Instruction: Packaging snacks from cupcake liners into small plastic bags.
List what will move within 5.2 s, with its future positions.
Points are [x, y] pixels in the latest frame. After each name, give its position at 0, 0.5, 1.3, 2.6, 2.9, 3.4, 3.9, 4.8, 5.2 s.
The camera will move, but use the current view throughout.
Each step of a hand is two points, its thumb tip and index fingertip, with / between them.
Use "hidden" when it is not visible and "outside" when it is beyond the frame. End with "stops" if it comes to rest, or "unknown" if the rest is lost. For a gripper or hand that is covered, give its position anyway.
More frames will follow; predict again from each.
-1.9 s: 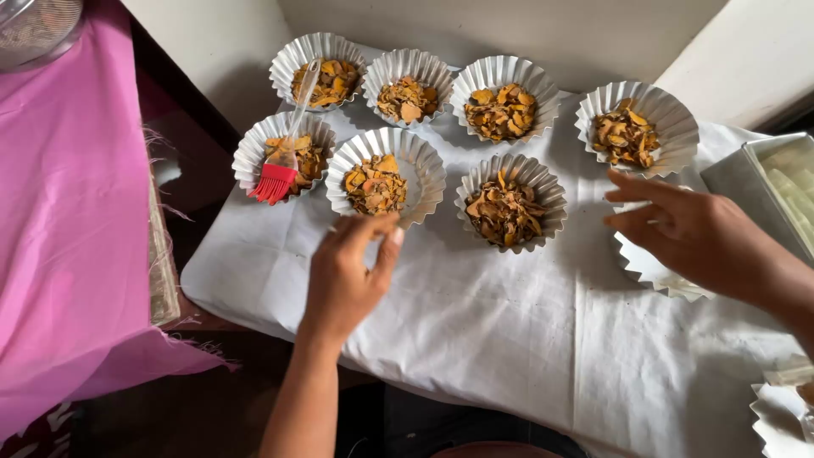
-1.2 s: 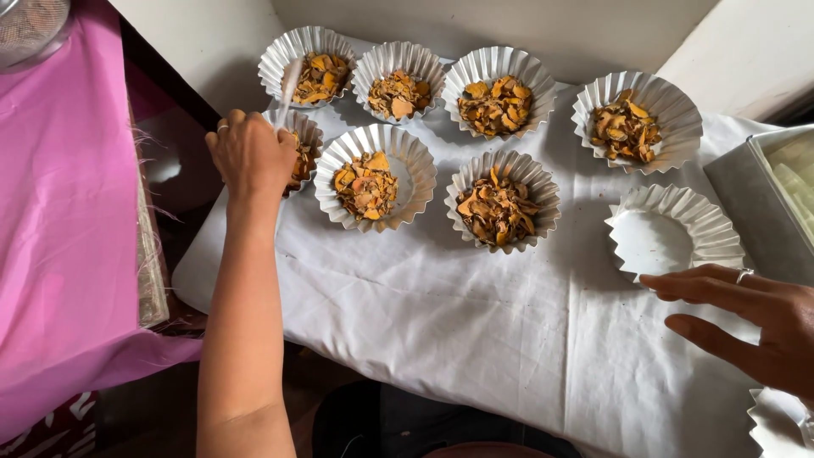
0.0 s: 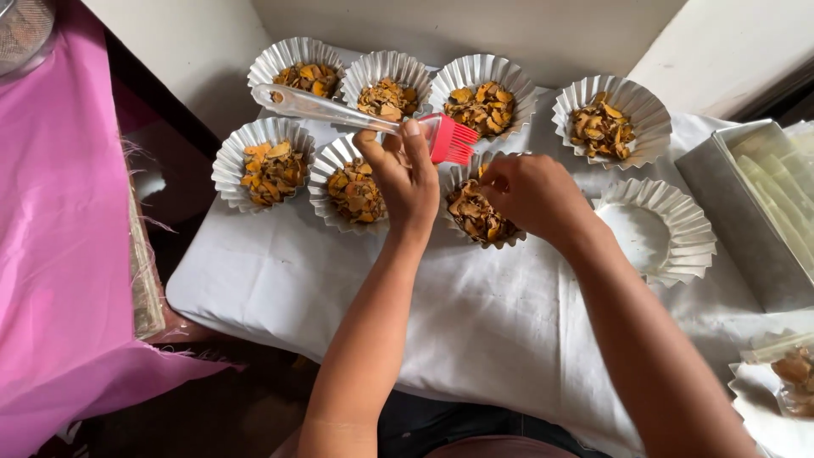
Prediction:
red silicone brush with clear handle: [369, 122] [422, 144] [426, 146] [426, 149] [420, 140] [399, 135] [409, 137] [415, 144] [409, 141]
stack of fluted metal molds: [650, 233] [650, 233] [657, 221] [623, 212] stops
small dried turmeric bit: hidden hidden hidden [529, 184] [594, 212] stops
round dried turmeric slice: hidden hidden hidden hidden hidden hidden [503, 186] [573, 218] [607, 234]
left hand: [419, 126]/[395, 126] [469, 145]/[438, 140] [471, 148]/[448, 147] [474, 150]/[447, 146] [469, 143]/[445, 140] [449, 134]/[425, 133] [458, 133]/[435, 135] stops
right hand: [486, 189]/[489, 189] [521, 190]/[524, 174] [570, 240]/[601, 227] [525, 183]/[526, 174] [595, 181]/[597, 169] [477, 216]/[479, 205] [509, 196]/[502, 188] [582, 200]/[573, 189] [515, 206]/[503, 197]

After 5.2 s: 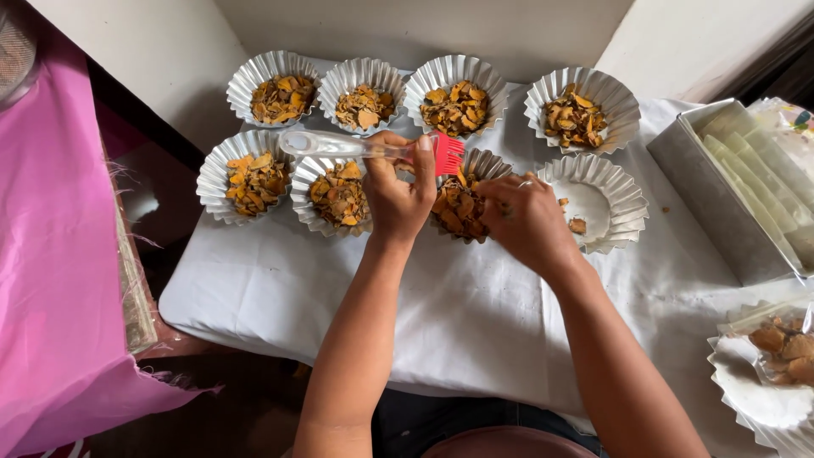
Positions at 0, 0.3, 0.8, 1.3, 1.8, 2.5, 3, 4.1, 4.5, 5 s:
red silicone brush with clear handle: [373, 149] [397, 150] [393, 145] [384, 141] [408, 151] [377, 144] [365, 150] [369, 154] [379, 147] [374, 144]
long curved turmeric slice: [481, 193] [506, 161] [548, 188] [590, 214] [590, 214] hidden hidden hidden hidden hidden
orange dried turmeric slice: hidden hidden hidden hidden [490, 187] [594, 225] [594, 225] [594, 225] hidden hidden
orange dried turmeric slice: hidden hidden hidden hidden hidden hidden hidden [467, 193] [493, 172] [580, 232]
left hand: [426, 139]/[404, 141] [456, 155]/[431, 151] [441, 150]/[421, 148] [430, 140]/[411, 141] [455, 153]/[433, 150] [427, 138]/[408, 139] [419, 138]/[399, 139] [421, 139]/[401, 141] [450, 140]/[422, 139] [423, 140]/[405, 143]
right hand: [489, 204]/[477, 195] [508, 175]/[502, 154] [579, 183]/[576, 170] [463, 214]/[468, 218] [493, 194]/[484, 187] [487, 210]/[485, 203] [475, 185]/[466, 196] [471, 201]/[473, 199] [495, 177]/[496, 169] [604, 191]/[593, 194]

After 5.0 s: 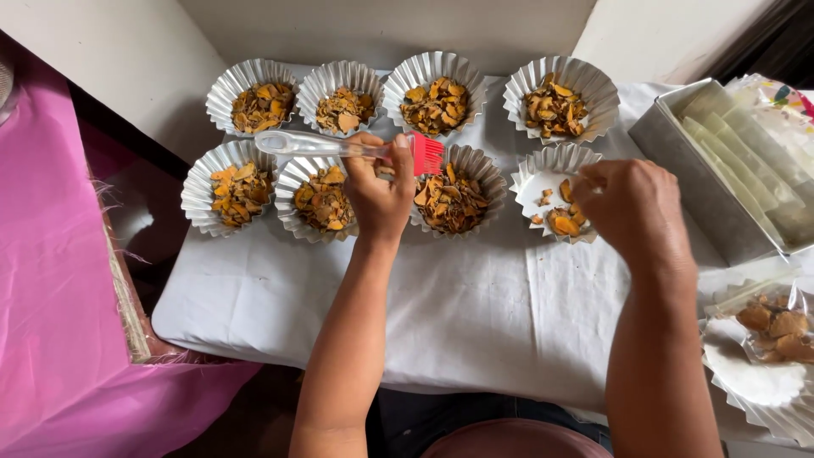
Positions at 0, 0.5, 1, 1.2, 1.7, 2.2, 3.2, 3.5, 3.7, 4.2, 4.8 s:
red silicone brush with clear handle: [351, 149] [341, 149] [378, 145] [358, 142] [349, 144] [365, 140] [333, 145] [337, 148] [366, 139] [356, 138] [349, 152]
orange dried turmeric slice: hidden [447, 193] [489, 172] [567, 191] hidden hidden hidden hidden hidden hidden hidden
small dried turmeric slice: hidden hidden hidden hidden [457, 188] [474, 187] hidden hidden hidden hidden hidden
broad dried turmeric slice: hidden hidden hidden hidden hidden hidden [436, 193] [446, 174] [464, 162] hidden hidden
left hand: [400, 142]/[382, 146] [388, 136]/[370, 142] [425, 154]/[409, 152] [406, 143]/[389, 144] [398, 135]/[378, 138] [420, 145]/[399, 143] [385, 132]/[366, 138] [390, 136]/[369, 140] [410, 143]/[392, 142] [400, 136]/[383, 137] [400, 142]/[383, 144]
right hand: [585, 182]/[576, 185] [448, 195]/[454, 194] [487, 172]/[493, 167] [570, 196]/[578, 202] [460, 198]/[467, 195] [474, 187]/[480, 184] [436, 206]/[447, 201] [453, 185]/[463, 182] [469, 175]/[476, 172] [508, 186]/[515, 173] [468, 184]/[472, 178]

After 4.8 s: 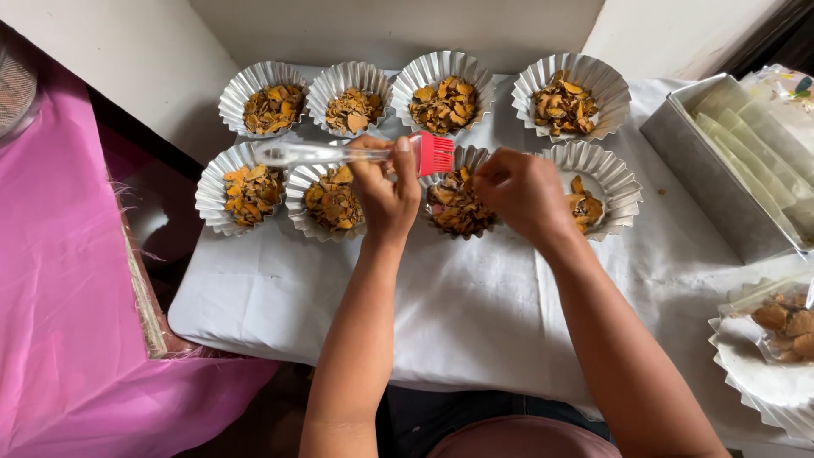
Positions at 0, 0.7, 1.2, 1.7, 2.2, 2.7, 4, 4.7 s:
red silicone brush with clear handle: [356, 154] [373, 162] [370, 161] [365, 157] [365, 159] [363, 163] [409, 177] [376, 161]
left hand: [406, 144]/[390, 146] [420, 151]/[401, 153] [420, 149]/[403, 150] [412, 141]/[395, 144] [412, 143]/[397, 147] [410, 150]/[393, 153] [453, 162]/[436, 165] [427, 146]/[408, 149]
right hand: [475, 184]/[479, 178] [539, 152]/[547, 152] [545, 177]/[562, 166] [523, 180]/[532, 169] [483, 213]/[492, 201] [478, 205]/[480, 193] [494, 176]/[492, 181] [470, 213]/[481, 200]

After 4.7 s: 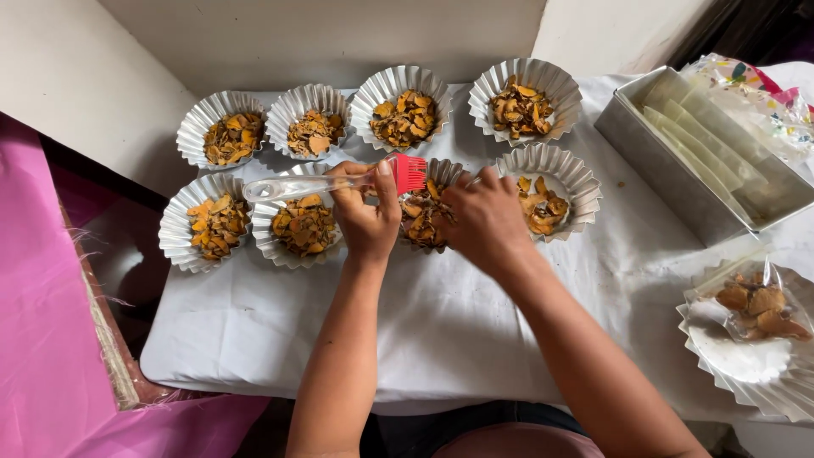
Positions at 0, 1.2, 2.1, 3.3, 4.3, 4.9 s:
red silicone brush with clear handle: [336, 182] [327, 182] [376, 167] [395, 134] [403, 168] [392, 167]
stack of fluted metal molds: [544, 192] [544, 192] [562, 187] [602, 176] stops
fluted metal mold of dark dried slices: [434, 206] [434, 206] [458, 197] [492, 186] stops
left hand: [385, 163]/[367, 167] [380, 165]/[357, 169] [419, 158]/[398, 159] [445, 122]/[426, 114] [443, 156]/[423, 147] [434, 151]/[417, 146]
right hand: [439, 223]/[449, 209] [444, 186]/[456, 178] [514, 218]/[534, 203] [501, 199]/[502, 201] [494, 168]/[493, 155] [568, 161]/[573, 153]

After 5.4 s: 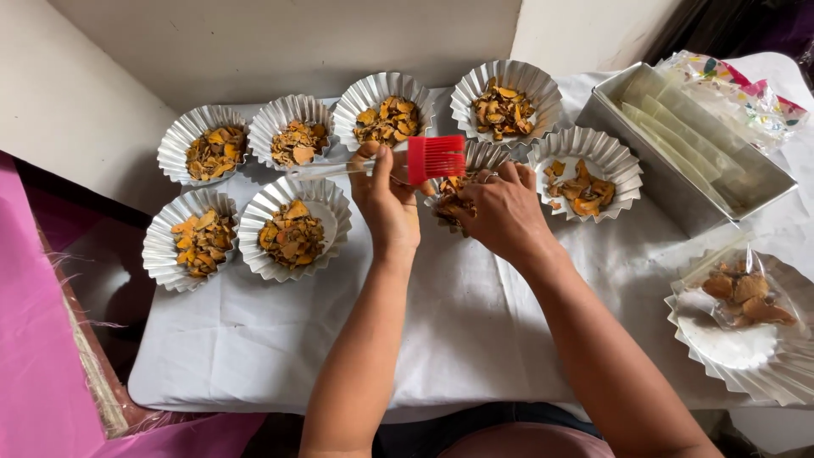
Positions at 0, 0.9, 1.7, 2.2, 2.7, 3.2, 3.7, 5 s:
red silicone brush with clear handle: [382, 164] [382, 168] [374, 174] [364, 179] [375, 178] [369, 175] [364, 175] [378, 170]
orange dried turmeric slice: [460, 206] [484, 162] hidden hidden hidden hidden hidden hidden
left hand: [387, 149]/[378, 147] [424, 157]/[407, 153] [417, 156]/[402, 151] [408, 158]/[390, 153] [420, 160]/[403, 158] [412, 155]/[395, 153] [408, 156]/[391, 152] [425, 159]/[408, 157]
right hand: [457, 214]/[465, 202] [489, 160]/[487, 161] [453, 214]/[458, 192] [473, 187]/[474, 177] [552, 167]/[559, 159] [469, 193]/[470, 184] [460, 193]/[465, 187] [528, 181]/[530, 164]

